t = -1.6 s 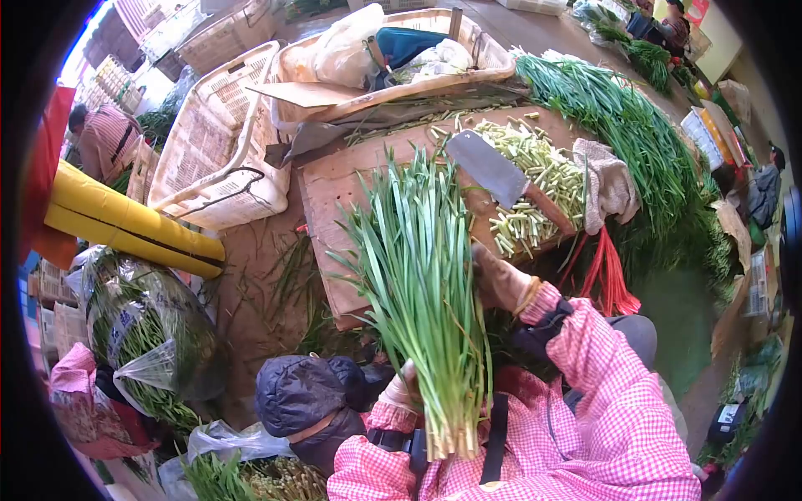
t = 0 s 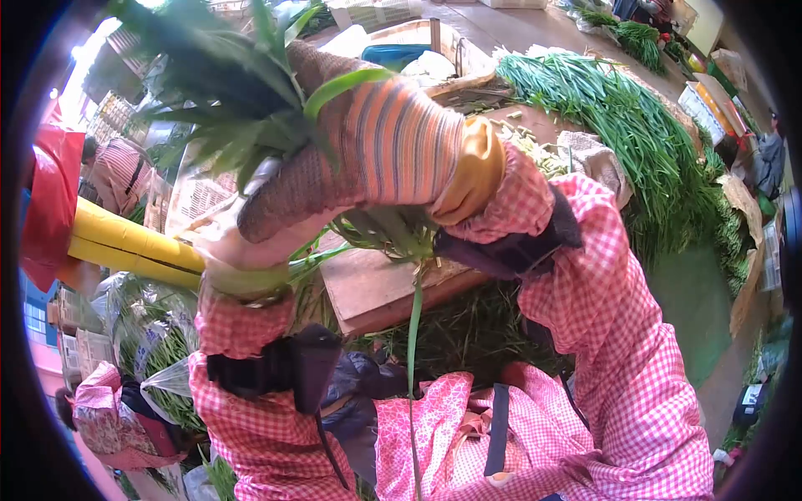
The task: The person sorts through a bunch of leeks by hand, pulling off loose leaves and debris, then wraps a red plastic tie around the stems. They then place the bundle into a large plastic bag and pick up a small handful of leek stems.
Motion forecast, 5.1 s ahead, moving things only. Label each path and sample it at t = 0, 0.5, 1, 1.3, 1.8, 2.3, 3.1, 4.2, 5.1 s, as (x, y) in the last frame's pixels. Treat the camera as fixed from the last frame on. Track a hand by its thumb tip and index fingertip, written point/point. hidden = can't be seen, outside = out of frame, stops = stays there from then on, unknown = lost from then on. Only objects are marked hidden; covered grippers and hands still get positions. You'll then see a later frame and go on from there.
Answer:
bunch of green leeks: (294, 144) (404, 138) (347, 116) (351, 185) (285, 421) (274, 452) (288, 412) (300, 402) (303, 400)
handful of loose leek leaves: hidden hidden hidden hidden hidden (326, 344) (486, 338) hidden hidden
left hand: (345, 159)/(336, 117) (224, 186)/(218, 148) (496, 425)/(427, 301) (458, 255)/(310, 78) (254, 446)/(229, 338) (145, 446)/(141, 434) (148, 424)/(149, 410) (205, 449)/(206, 434) (214, 462)/(211, 450)
right hand: (263, 151)/(243, 79) (341, 56)/(329, 54) (308, 67)/(326, 48) (271, 179)/(267, 110) (152, 477)/(120, 415) (340, 401)/(329, 405) (522, 336)/(530, 327) (482, 324)/(490, 300) (410, 378)/(402, 354)

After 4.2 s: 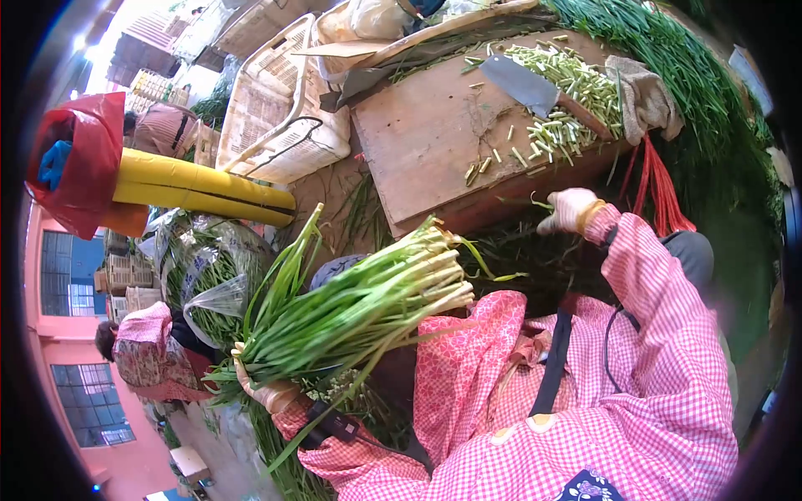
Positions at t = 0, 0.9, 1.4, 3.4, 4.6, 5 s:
bunch of green leeks: (341, 307) (343, 302) (345, 313) (348, 347) (328, 350) (333, 352)
left hand: (236, 357)/(239, 340) (241, 368)/(239, 354) (247, 378)/(244, 359) (232, 371)/(242, 393) (232, 385)/(224, 385) (235, 386)/(221, 372)
right hand: (533, 229)/(542, 208) (455, 263)/(449, 245) (518, 243)/(519, 236) (512, 230)/(503, 208) (406, 325)/(394, 319) (449, 323)/(442, 287)

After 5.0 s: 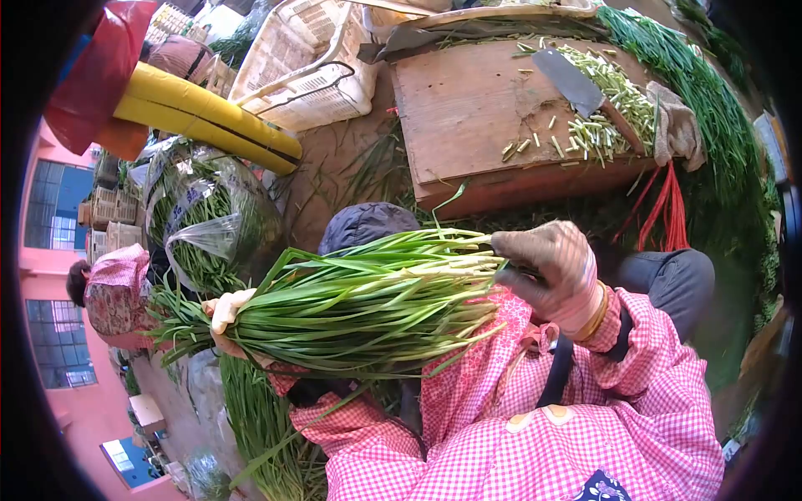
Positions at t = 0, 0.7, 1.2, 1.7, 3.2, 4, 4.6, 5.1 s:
bunch of green leeks: (345, 307) (354, 305) (362, 307) (364, 291) (377, 282) (377, 293) stops
left hand: (220, 334)/(207, 316) (219, 331)/(212, 321) (221, 341)/(220, 344) (231, 317)/(231, 315) (244, 291)/(248, 293) (243, 293)/(251, 290) stops
right hand: (504, 284)/(505, 244) (543, 235)/(546, 223) (477, 189)/(468, 192) (576, 194)/(573, 194) (533, 157)/(529, 163) (497, 182)/(490, 163) (486, 194)/(481, 173) (553, 170)/(552, 167)

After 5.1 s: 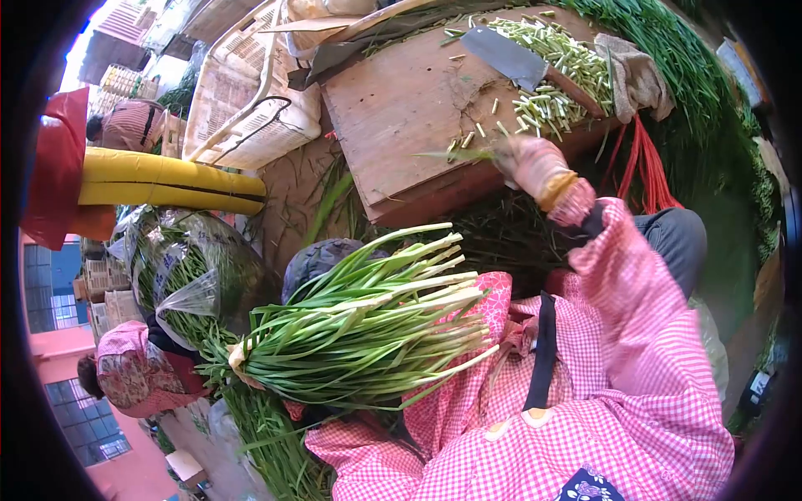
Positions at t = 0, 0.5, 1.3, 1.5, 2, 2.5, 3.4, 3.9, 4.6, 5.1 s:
bunch of green leeks: (353, 326) (351, 334) (353, 331) (352, 333) (333, 301) (336, 292) (333, 292) (338, 289) (340, 284) (336, 282)
left hand: (229, 354)/(233, 347) (229, 355)/(233, 346) (231, 353)/(234, 343) (233, 354)/(234, 342) (233, 356)/(234, 343) (243, 368)/(235, 350) (244, 369)/(242, 359) (246, 373)/(238, 352) (246, 360)/(248, 336) (239, 356)/(239, 343)
right hand: (499, 162)/(499, 159) (414, 256)/(417, 251) (414, 251)/(388, 243) (418, 255)/(399, 245) (411, 198)/(388, 189) (429, 242)/(431, 224) (388, 236)/(392, 224) (529, 185)/(532, 173) (445, 211)/(440, 207) (426, 182)/(421, 189)

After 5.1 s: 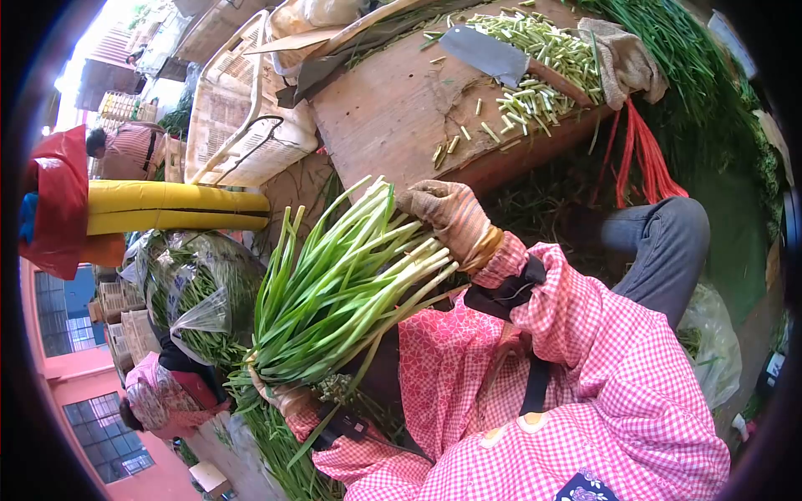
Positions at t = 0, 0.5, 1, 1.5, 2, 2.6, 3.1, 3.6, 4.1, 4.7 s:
left hand: (248, 369)/(247, 358) (250, 368)/(251, 348) (252, 367)/(256, 350) (264, 352)/(263, 335) unknown
right hand: (400, 198)/(396, 204) (392, 207)/(393, 207) (489, 185)/(488, 168) (496, 159)/(488, 150) (442, 263)/(414, 248) (364, 314)/(340, 295) (375, 331)/(347, 300) (419, 322)/(400, 313) (430, 287)/(419, 243) (463, 324)/(450, 305)

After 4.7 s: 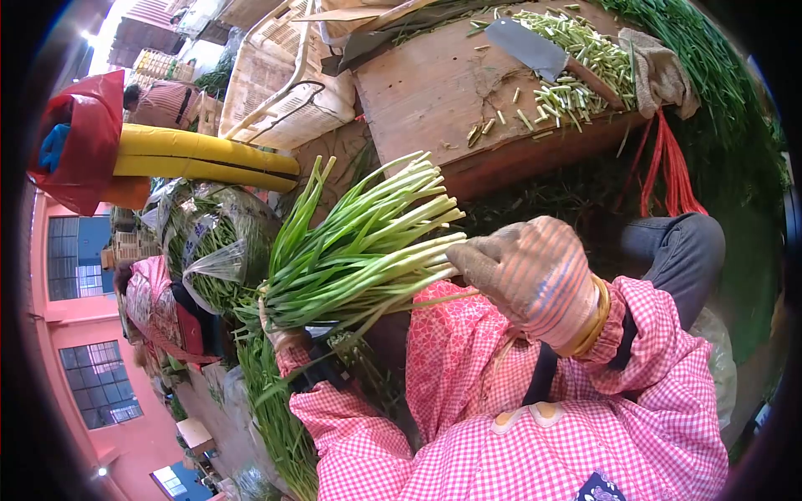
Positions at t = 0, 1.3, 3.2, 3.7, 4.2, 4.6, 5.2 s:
bunch of green leeks: (348, 257) (345, 263) (340, 294) (344, 323) stops
left hand: (262, 297)/(270, 281) (238, 299)/(242, 278) (221, 297)/(228, 279) (208, 315)/(212, 322) (216, 314)/(226, 331) (218, 312)/(233, 333) (212, 307)/(220, 327)
right hand: (480, 279)/(470, 259) (584, 216)/(576, 196) (431, 314)/(424, 281) (509, 262)/(509, 245) (385, 293)/(382, 275) (451, 282)/(448, 267) (424, 319)/(427, 301)

